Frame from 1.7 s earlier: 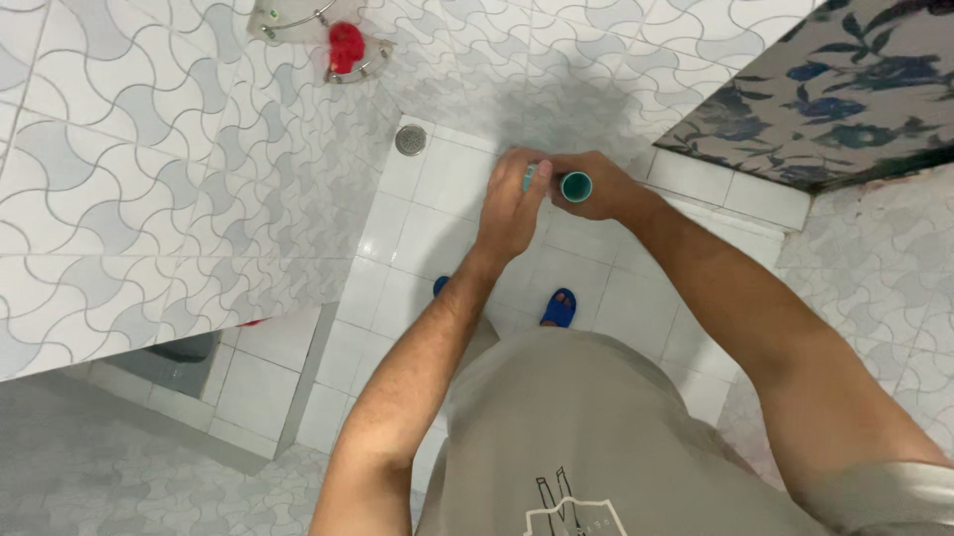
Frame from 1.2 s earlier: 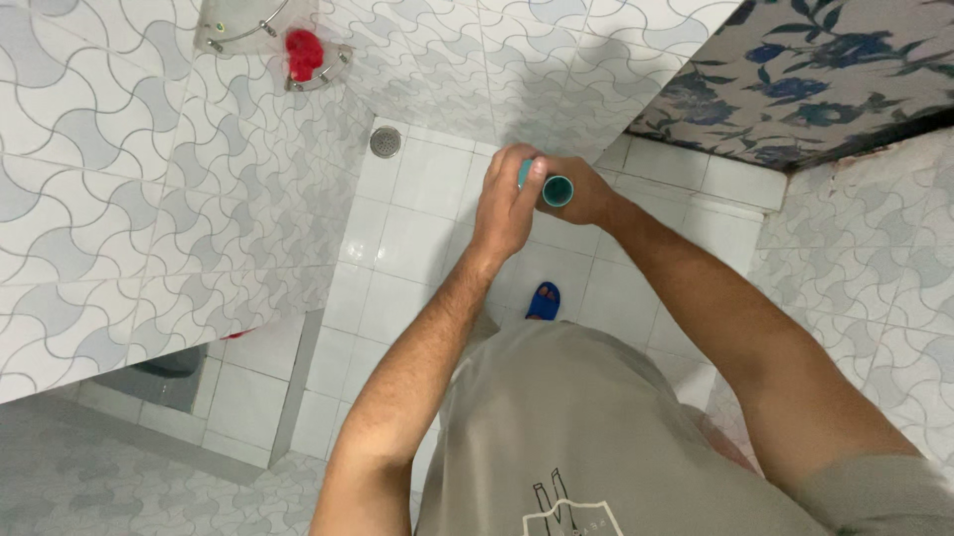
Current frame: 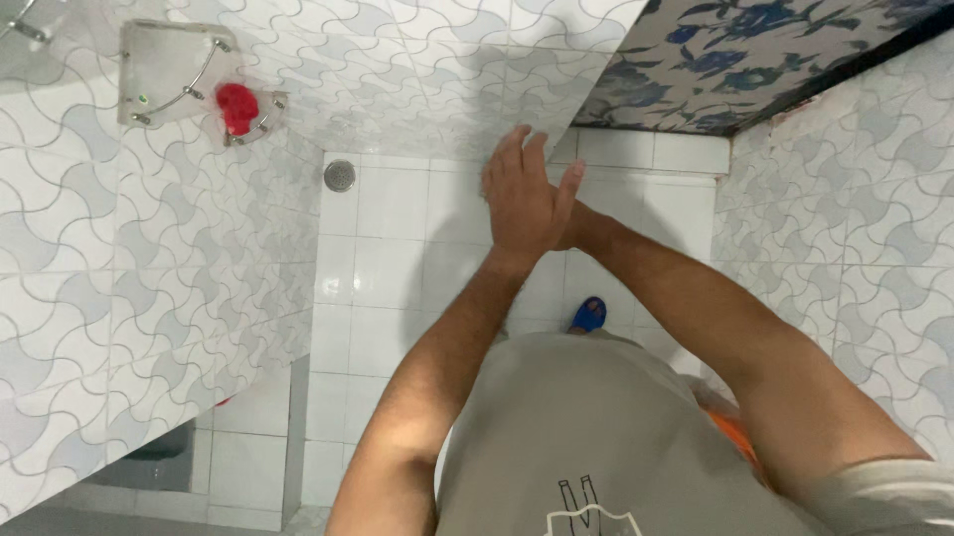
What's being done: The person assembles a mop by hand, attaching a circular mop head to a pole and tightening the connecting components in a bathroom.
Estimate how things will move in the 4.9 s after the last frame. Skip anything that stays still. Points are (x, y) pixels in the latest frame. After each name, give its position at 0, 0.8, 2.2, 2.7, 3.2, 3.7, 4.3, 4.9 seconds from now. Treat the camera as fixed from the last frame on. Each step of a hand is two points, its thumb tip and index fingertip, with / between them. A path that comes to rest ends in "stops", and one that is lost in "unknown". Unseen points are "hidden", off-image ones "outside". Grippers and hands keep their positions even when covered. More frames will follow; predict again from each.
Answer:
turquoise spin mop with round grey head: hidden (653, 178) hidden (854, 233) (820, 245) (676, 233) (450, 243) (316, 248)
left hand: (578, 169)/(540, 135) (809, 169)/(761, 132) (948, 238)/(923, 193) (881, 282)/(875, 268) (862, 281)/(844, 275) (755, 265)/(738, 259) (526, 265)/(515, 258) (357, 236)/(345, 234)
right hand: (507, 236)/(493, 200) (670, 237)/(660, 197) (785, 249)/(792, 222) (811, 286)/(830, 260) (812, 294)/(829, 277) (747, 241)/(762, 224) (634, 224)/(647, 205) (551, 238)/(558, 218)

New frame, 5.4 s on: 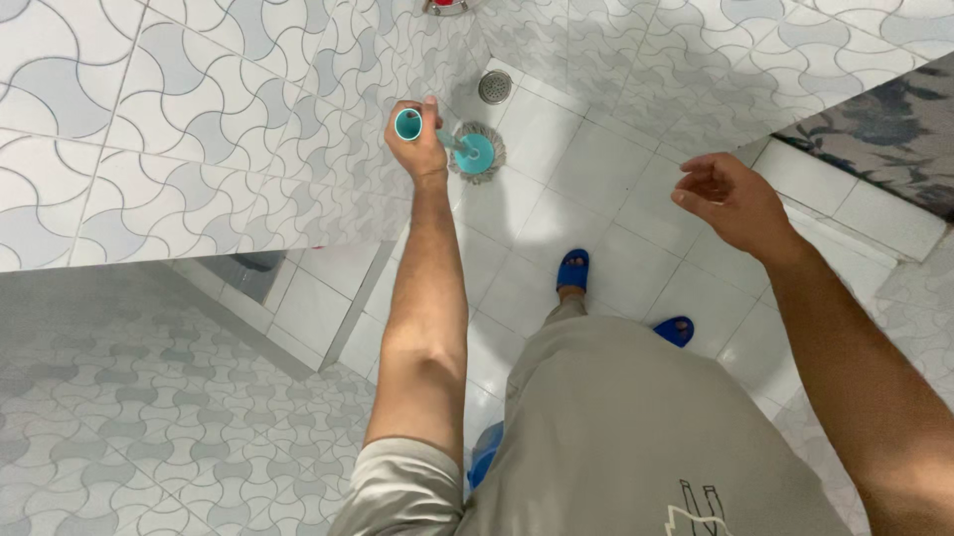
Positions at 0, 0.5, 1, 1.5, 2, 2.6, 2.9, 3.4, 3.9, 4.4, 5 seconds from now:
turquoise spin mop with round grey head: (444, 138) (501, 157) (639, 187) (773, 239) (883, 261) (895, 319) outside outside outside outside (922, 473)
left hand: (431, 98)/(428, 115) (492, 108)/(488, 126) (658, 138)/(642, 157) (820, 203)/(793, 213) (926, 296)/(882, 215) (882, 275)/(861, 240) (879, 283)/(854, 253) (889, 302)/(864, 270) (886, 318)/(862, 288) (853, 325)/(837, 299) (686, 309)/(683, 293)
right hand: (677, 197)/(687, 174) (671, 196)/(676, 172) (720, 214)/(728, 186) (786, 258)/(814, 209) (829, 255)/(861, 210) (920, 315)/(928, 330) outside outside outside outside outside

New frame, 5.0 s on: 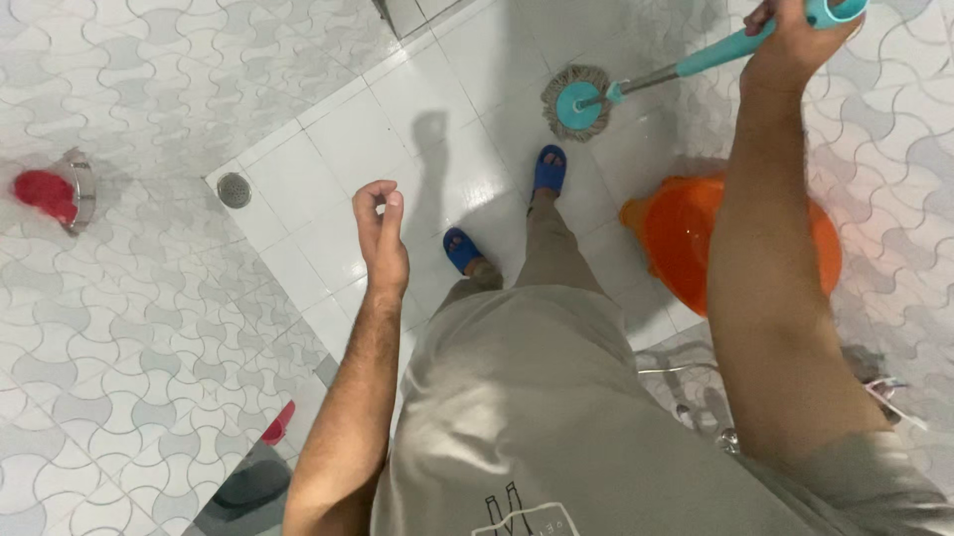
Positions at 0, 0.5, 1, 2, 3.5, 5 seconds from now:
turquoise spin mop with round grey head: (683, 69) (537, 157) (367, 243) (343, 339) (214, 417) (307, 434)
left hand: (396, 198)/(393, 186) (365, 242)/(365, 230) (313, 307)/(311, 295) (335, 393)/(329, 386) (243, 395)/(229, 403) (296, 407)/(306, 423)
right hand: outside (584, 102)/(597, 107) (361, 215)/(367, 211) (354, 342)/(337, 337) (313, 310)/(303, 298) (439, 278)/(427, 271)

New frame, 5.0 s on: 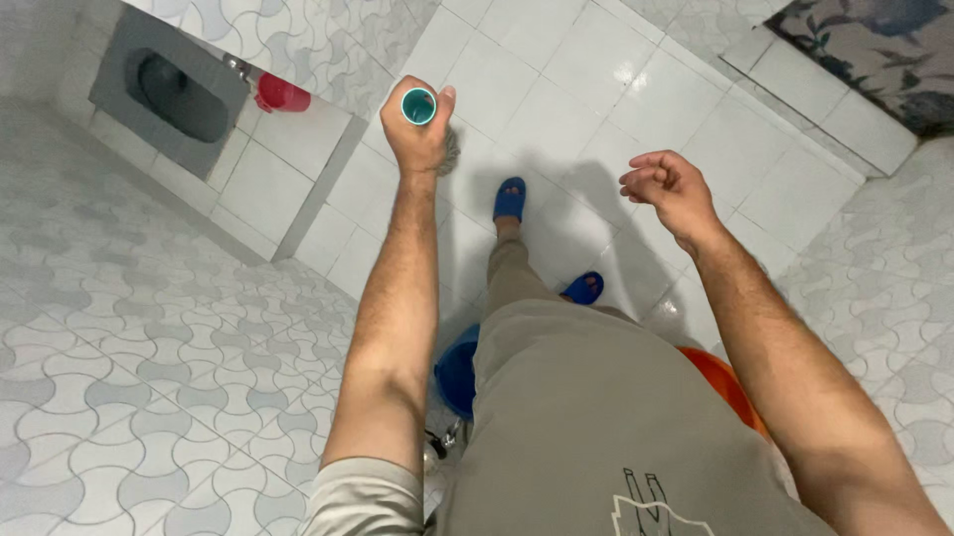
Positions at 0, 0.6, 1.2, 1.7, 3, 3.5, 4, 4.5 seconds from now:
turquoise spin mop with round grey head: (423, 116) (567, 215) (659, 253) (695, 282) (781, 356) (843, 391) (845, 413) (870, 464)
left hand: (451, 90)/(435, 109) (623, 201)/(595, 212) (703, 271)/(682, 263) (740, 314)/(719, 294) (683, 274)/(682, 251) (693, 290)/(693, 264) (691, 303)/(697, 279) (769, 345)/(780, 324)
right hand: (635, 180)/(632, 166) (675, 226)/(673, 209) (686, 274)/(699, 246) (679, 303)/(734, 255) (775, 364)/(779, 372) (856, 399)/(854, 404) (884, 436)/(878, 447) (922, 510)/(914, 521)

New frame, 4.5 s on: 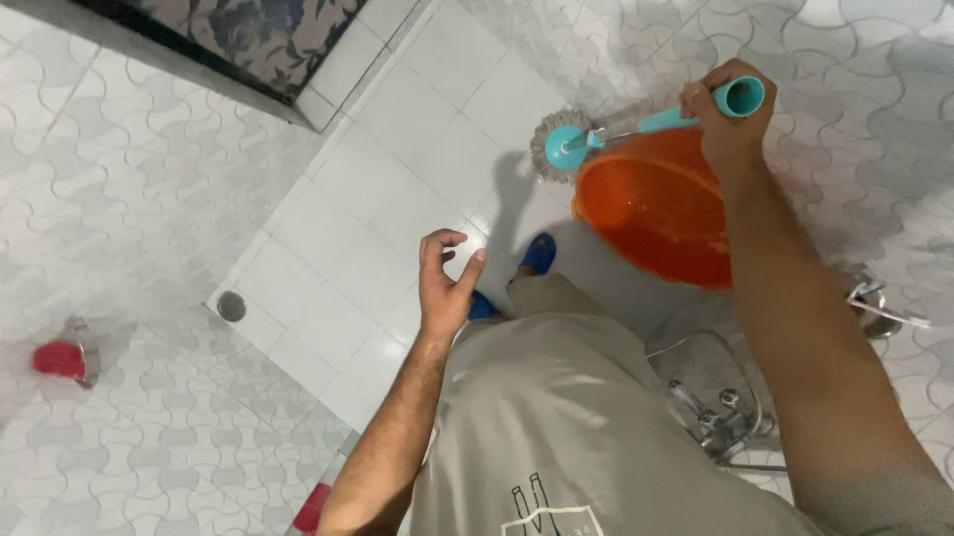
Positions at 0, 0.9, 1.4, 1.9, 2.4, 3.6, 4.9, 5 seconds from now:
turquoise spin mop with round grey head: (641, 127) (696, 70) (674, 54) (611, 135) (534, 227) (462, 304) (282, 472) (272, 481)
left hand: (480, 255)/(464, 240) (636, 77)/(638, 56) (579, 43)/(585, 38) (548, 119)/(554, 115) (491, 170)/(492, 167) (478, 239)/(486, 238) (235, 469)/(266, 500) (220, 473)/(251, 511)
right hand: (694, 83)/(704, 95) (698, 65)/(698, 81) (666, 61)/(663, 73) (597, 129)/(592, 145) (509, 225)/(501, 236) (462, 297)/(451, 305) (279, 425)/(279, 433) (272, 438)/(277, 445)

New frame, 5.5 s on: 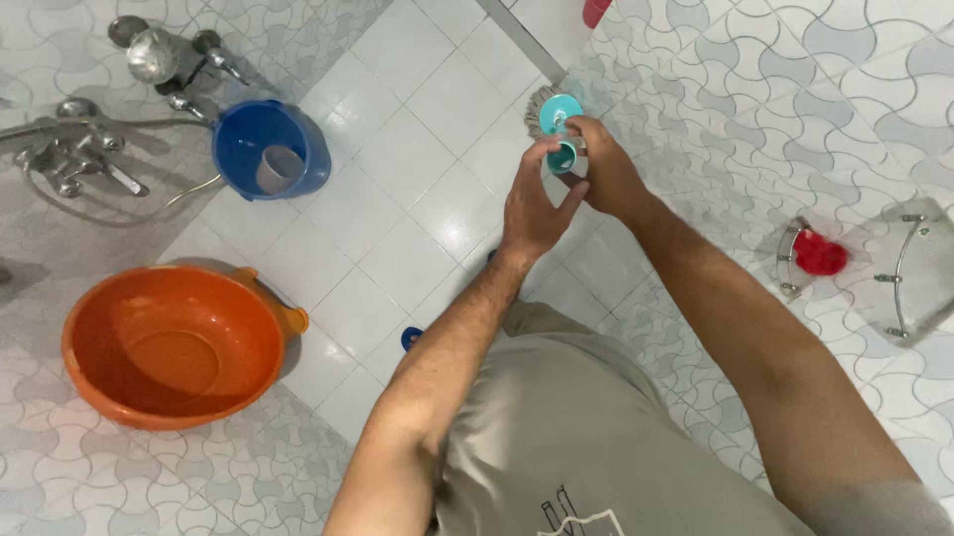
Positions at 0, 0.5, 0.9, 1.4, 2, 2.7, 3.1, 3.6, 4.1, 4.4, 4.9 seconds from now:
turquoise spin mop with round grey head: (560, 140) (577, 153) (548, 155) (541, 133) (471, 156) (340, 267) (293, 323) (264, 369) (282, 343) (283, 322) (237, 312)
left hand: (586, 184)/(557, 139) (599, 215)/(621, 196) (556, 230)/(573, 223) (603, 191)/(586, 181) (541, 191)/(530, 183) (419, 264)/(407, 258) (368, 316)/(357, 315) (342, 350)/(333, 352) (364, 313)/(356, 312) (356, 275)/(328, 277) (299, 267)/(279, 274)
right hand: (561, 174)/(568, 122) (620, 218)/(631, 187) (601, 213)/(610, 188) (612, 236)/(616, 218) (572, 139)/(572, 117) (433, 168)/(426, 147) (403, 201)/(395, 183) (361, 241)/(352, 225) (345, 289)/(334, 275) (334, 311)/(322, 297) (281, 303)/(265, 299)

